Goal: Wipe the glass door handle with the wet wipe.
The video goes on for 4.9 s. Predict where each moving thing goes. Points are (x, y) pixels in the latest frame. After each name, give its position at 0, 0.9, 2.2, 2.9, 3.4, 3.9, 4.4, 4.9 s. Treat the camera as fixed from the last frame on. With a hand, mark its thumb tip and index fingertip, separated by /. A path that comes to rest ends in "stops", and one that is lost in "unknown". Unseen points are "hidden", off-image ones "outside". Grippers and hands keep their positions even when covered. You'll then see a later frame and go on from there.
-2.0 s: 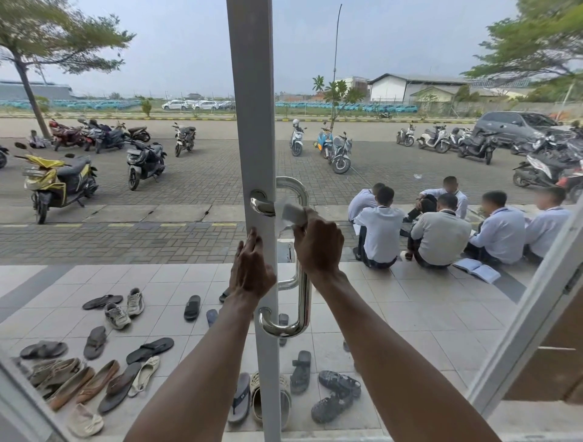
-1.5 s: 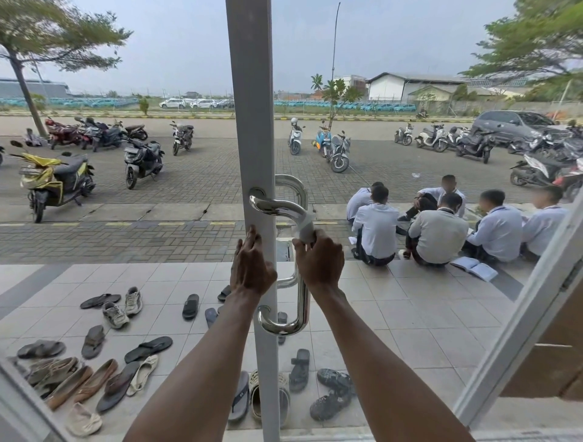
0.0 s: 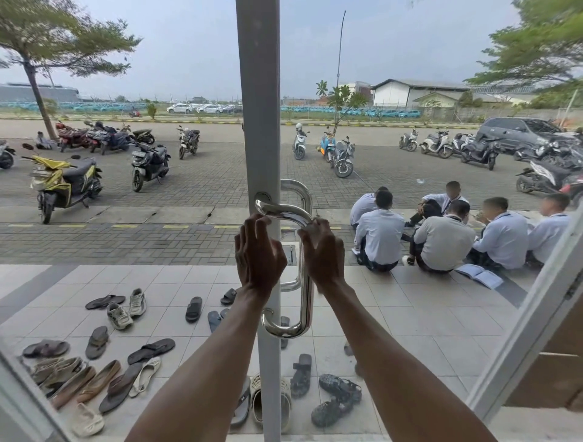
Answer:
white wet wipe: hidden (311, 232) (307, 221) hidden hidden (269, 325) (256, 310) (268, 317)
left hand: (272, 245)/(270, 221) (274, 218)/(270, 205) (272, 217)/(266, 201) (272, 218)/(265, 201) (271, 223)/(263, 203) (257, 244)/(257, 212) (258, 254)/(262, 223) (261, 258)/(263, 224)
right hand: (301, 227)/(310, 224) (298, 231)/(310, 233) (297, 221)/(306, 223) (296, 308)/(304, 311) (289, 320)/(293, 328) (276, 319)/(269, 332) (259, 323)/(254, 311) (272, 324)/(273, 306)

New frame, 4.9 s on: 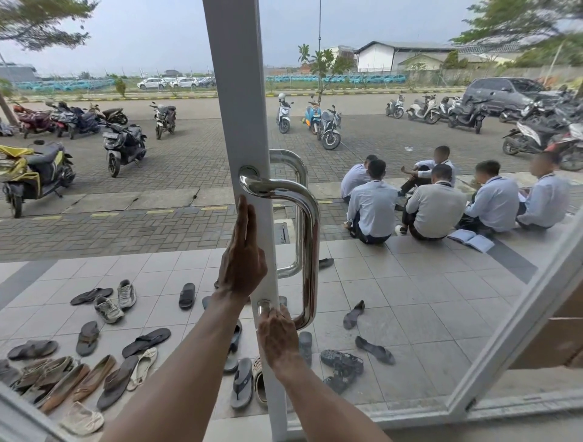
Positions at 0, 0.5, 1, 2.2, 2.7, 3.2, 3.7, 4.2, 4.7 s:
white wet wipe: (265, 311) (265, 308) hidden (305, 251) (313, 243) (308, 253) (307, 319) (309, 308) (307, 291)
left hand: (252, 246)/(250, 205) (253, 252)/(250, 206) (256, 254)/(250, 206) (267, 267)/(250, 210) (270, 266)/(248, 208) (272, 268)/(248, 208) (270, 268)/(247, 208) (275, 272)/(248, 207) (276, 272)/(248, 207)
right hand: (270, 319)/(271, 298) (269, 322)/(267, 321) (269, 317)/(268, 296) (316, 273)/(315, 275) (324, 219)/(303, 220) (309, 258)/(321, 238) (305, 317)/(307, 316) (304, 306)/(308, 311) (298, 294)/(304, 290)

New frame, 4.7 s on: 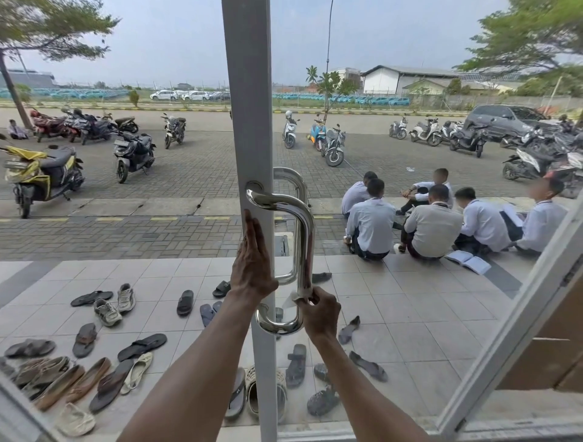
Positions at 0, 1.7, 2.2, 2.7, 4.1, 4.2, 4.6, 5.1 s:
white wet wipe: (302, 295) hidden (244, 178) hidden (243, 194) (243, 194) (256, 204) (297, 214)
right hand: (293, 297)/(299, 294) (249, 172)/(257, 169) (250, 180)/(256, 164) (246, 182)/(247, 179) (250, 188)/(253, 185) (250, 187)/(251, 184) (252, 204)/(262, 195) (294, 218)/(304, 210)

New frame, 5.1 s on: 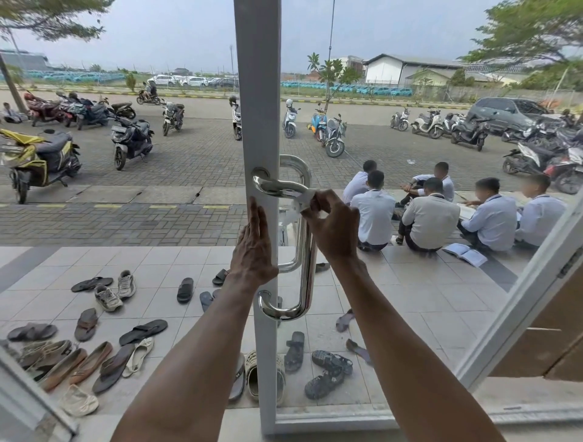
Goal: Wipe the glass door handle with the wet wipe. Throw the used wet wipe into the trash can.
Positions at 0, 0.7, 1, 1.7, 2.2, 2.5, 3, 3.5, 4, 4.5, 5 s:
white wet wipe: (303, 201) (310, 230) (310, 224) (302, 308) (277, 300) (266, 303) (237, 312) (180, 350) outside outside outside
left hand: (275, 266)/(258, 205) (275, 265)/(257, 205) (277, 266)/(258, 205) (268, 264)/(258, 207) (266, 263)/(258, 207) (266, 262)/(257, 208) (232, 283)/(241, 242) (178, 358)/(175, 352) outside outside outside
right hand: (300, 204)/(311, 197) (300, 230)/(317, 227) (302, 225)/(319, 222) (294, 307)/(306, 307) (278, 299)/(286, 315) (264, 297)/(264, 307) (228, 320)/(234, 312) (177, 359)/(182, 350) outside outside outside

